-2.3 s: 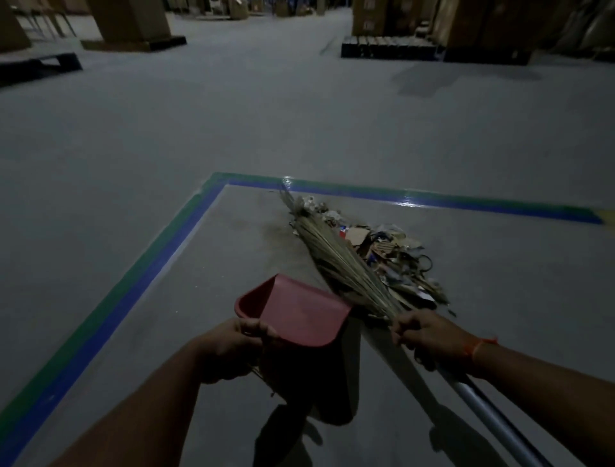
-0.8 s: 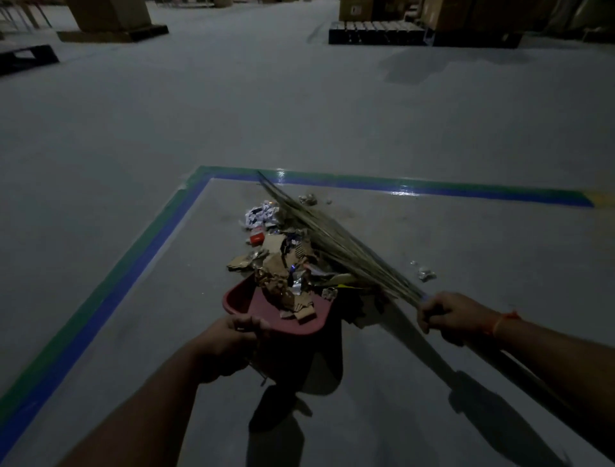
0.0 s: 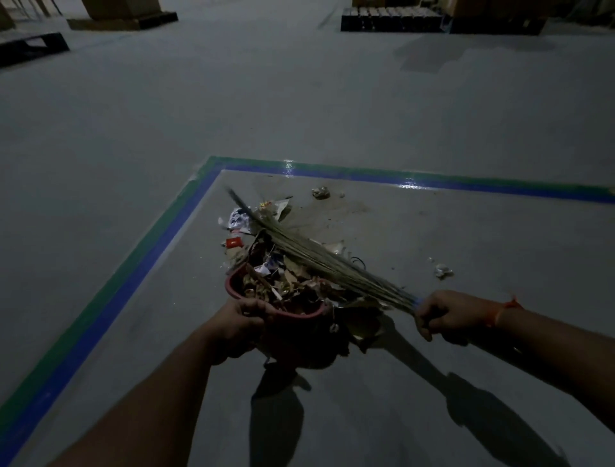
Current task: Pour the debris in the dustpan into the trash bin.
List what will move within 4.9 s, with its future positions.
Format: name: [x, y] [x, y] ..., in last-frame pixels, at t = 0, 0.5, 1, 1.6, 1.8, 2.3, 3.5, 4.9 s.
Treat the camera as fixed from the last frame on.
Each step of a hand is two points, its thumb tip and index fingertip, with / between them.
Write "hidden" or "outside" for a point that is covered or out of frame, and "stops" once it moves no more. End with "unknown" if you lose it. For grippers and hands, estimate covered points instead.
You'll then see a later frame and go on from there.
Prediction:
red plastic dustpan: [279, 293] [276, 292] [274, 287] [275, 290] [277, 283] [276, 272] hidden hidden
grass broom with metal handle: [404, 302] [395, 301] [394, 294] [399, 279] [402, 274] [390, 258] hidden hidden
pile of paper and cardboard scraps: [283, 274] [281, 275] [277, 272] [279, 271] [281, 267] [283, 257] outside hidden
left hand: [259, 329]/[275, 319] [261, 334]/[276, 324] [263, 330]/[279, 317] [266, 334]/[281, 323] [265, 329]/[280, 317] [265, 320]/[281, 305] unknown
right hand: [429, 324]/[427, 335] [419, 323]/[418, 335] [418, 319]/[414, 331] [422, 307]/[415, 318] [420, 302]/[414, 312] [402, 284]/[394, 291] unknown

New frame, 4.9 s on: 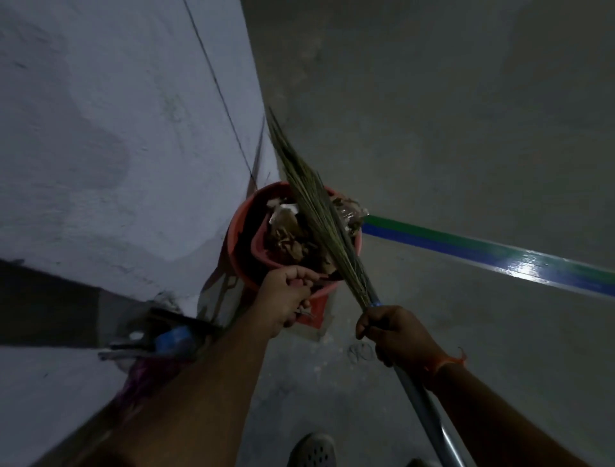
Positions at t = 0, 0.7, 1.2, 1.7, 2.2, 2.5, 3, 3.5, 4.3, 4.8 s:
red plastic dustpan: [296, 252] [273, 275] [276, 287] [277, 290] [299, 290] [324, 297] [397, 328] [392, 382] outside outside
grass broom with metal handle: [368, 299] [360, 298] [368, 303] [397, 314] [417, 331] [428, 341] [485, 372] [505, 440] outside outside
left hand: [302, 292]/[314, 284] [284, 308]/[295, 297] [289, 317]/[298, 305] [291, 330]/[303, 318] [313, 332]/[325, 322] [337, 344]/[349, 333] [390, 394]/[408, 382] [396, 454]/[411, 442] outside outside
right hand: [371, 329]/[362, 337] [363, 328]/[354, 336] [372, 333]/[362, 341] [403, 349]/[393, 359] [421, 366]/[413, 377] [437, 377]/[429, 386] [482, 405]/[481, 419] outside outside outside

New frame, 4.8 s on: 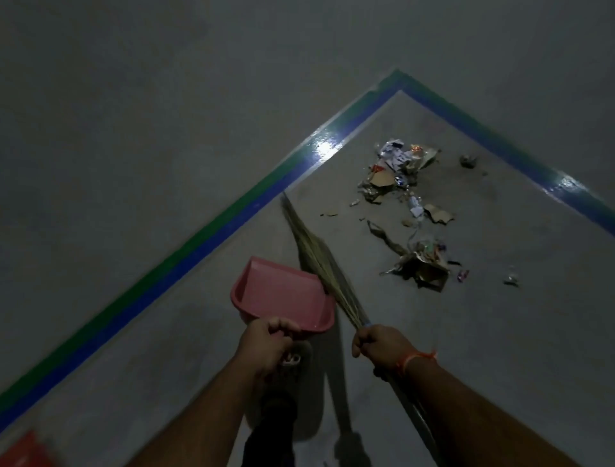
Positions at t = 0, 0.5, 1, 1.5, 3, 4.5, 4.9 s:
red plastic dustpan: [283, 296] [340, 247] [391, 279] [376, 271] [464, 234] [374, 197] [356, 205]
grass broom with metal handle: [359, 319] [410, 284] [482, 357] [431, 319] [532, 308] [474, 215] [464, 225]
pile of paper and cardboard scraps: [411, 207] [411, 199] [418, 201] [411, 189] [476, 165] [408, 193] [399, 203]
left hand: [286, 346]/[298, 335] [327, 285]/[341, 282] [375, 318]/[386, 319] [358, 307]/[372, 308] [443, 275]/[457, 272] [358, 219]/[369, 218] [338, 226]/[348, 224]
right hand: [375, 348]/[359, 356] [410, 310]/[397, 312] [472, 387]/[461, 384] [419, 343]/[409, 339] [524, 336]/[517, 335] [483, 237]/[471, 241] [475, 247]/[467, 249]

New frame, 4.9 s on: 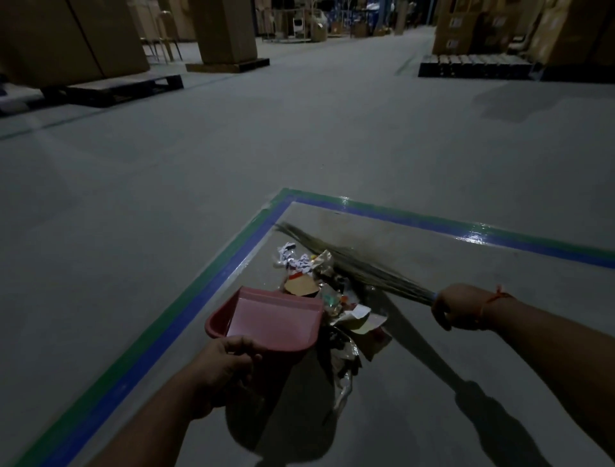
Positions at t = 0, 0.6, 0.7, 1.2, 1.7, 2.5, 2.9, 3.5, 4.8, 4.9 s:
red plastic dustpan: [266, 321] [278, 360] [277, 371] [276, 344] [267, 344] [292, 325] [301, 313] [312, 308] [291, 281] [262, 296]
grass broom with metal handle: [425, 296] [441, 302] [438, 304] [429, 326] [402, 311] [416, 322] [425, 313] [436, 298] [500, 281] [533, 284]
pile of paper and cardboard scraps: [327, 294] [326, 308] [326, 308] [321, 306] [313, 305] [302, 314] [310, 300] [321, 298] [310, 290] [296, 298]
left hand: [248, 369]/[264, 359] [229, 412]/[246, 406] [222, 427]/[240, 417] [233, 388]/[249, 382] [220, 381]/[236, 377] [262, 361]/[278, 353] [277, 352]/[291, 341] [290, 350]/[303, 340] [279, 427]/[306, 399] outside
right hand: [457, 320]/[450, 327] [472, 325]/[460, 341] [467, 328]/[458, 343] [463, 348]/[456, 363] [431, 332]/[426, 345] [441, 348]/[439, 360] [450, 340]/[447, 351] [455, 326]/[451, 334] [530, 357]/[523, 364] [592, 397]/[588, 412]

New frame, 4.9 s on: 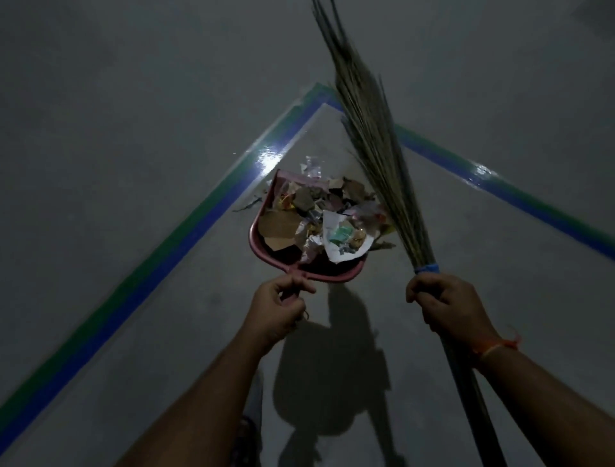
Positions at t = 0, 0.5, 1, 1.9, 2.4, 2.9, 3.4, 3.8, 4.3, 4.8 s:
red plastic dustpan: [309, 231] outside hidden hidden hidden hidden outside outside outside outside
grass broom with metal handle: [423, 258] outside outside hidden hidden outside outside outside outside outside
pile of paper and cardboard scraps: [319, 220] [163, 348] outside outside outside outside stops
left hand: [294, 307]/[310, 296] outside unknown
right hand: [420, 297]/[410, 299] outside unknown

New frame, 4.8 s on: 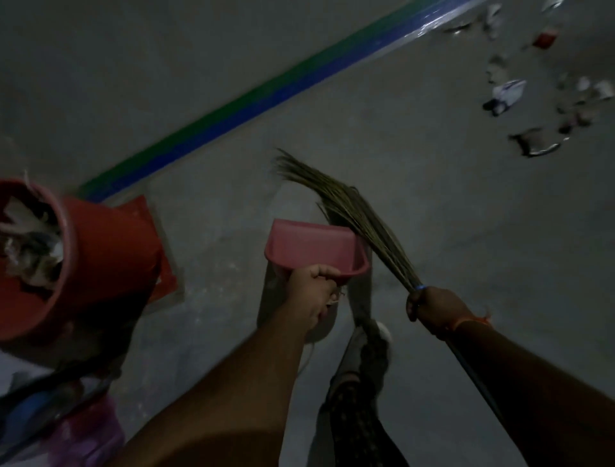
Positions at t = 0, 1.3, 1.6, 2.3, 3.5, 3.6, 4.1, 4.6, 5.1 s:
red plastic dustpan: [316, 250] [436, 24] [481, 25] [525, 11] [488, 148] [494, 137] [533, 117] [529, 116] [534, 113]
grass broom with metal handle: [411, 281] [489, 53] [538, 77] [593, 12] outside outside [601, 193] [597, 206] outside
pile of paper and cardboard scraps: [31, 246] [31, 246] [580, 42] [601, 41] [588, 101] [588, 101] [573, 110] [533, 110] [534, 109]
black wire loop: [506, 131] [506, 131] [506, 131] [506, 131] [506, 131] [506, 131] [531, 106] [522, 102] [513, 99]
left hand: [327, 289]/[338, 279] [429, 71]/[443, 66] [458, 77]/[477, 71] [494, 59]/[510, 59] [451, 181]/[468, 180] [455, 170]/[473, 169] [499, 144]/[510, 144] [501, 136]/[514, 138] [495, 137]/[511, 137]
right hand: [421, 311]/[412, 317] [483, 80]/[475, 75] [521, 108]/[516, 100] [574, 37]/[571, 29] outside outside [590, 222]/[580, 222] [593, 231]/[582, 235] [610, 205]/[600, 208]

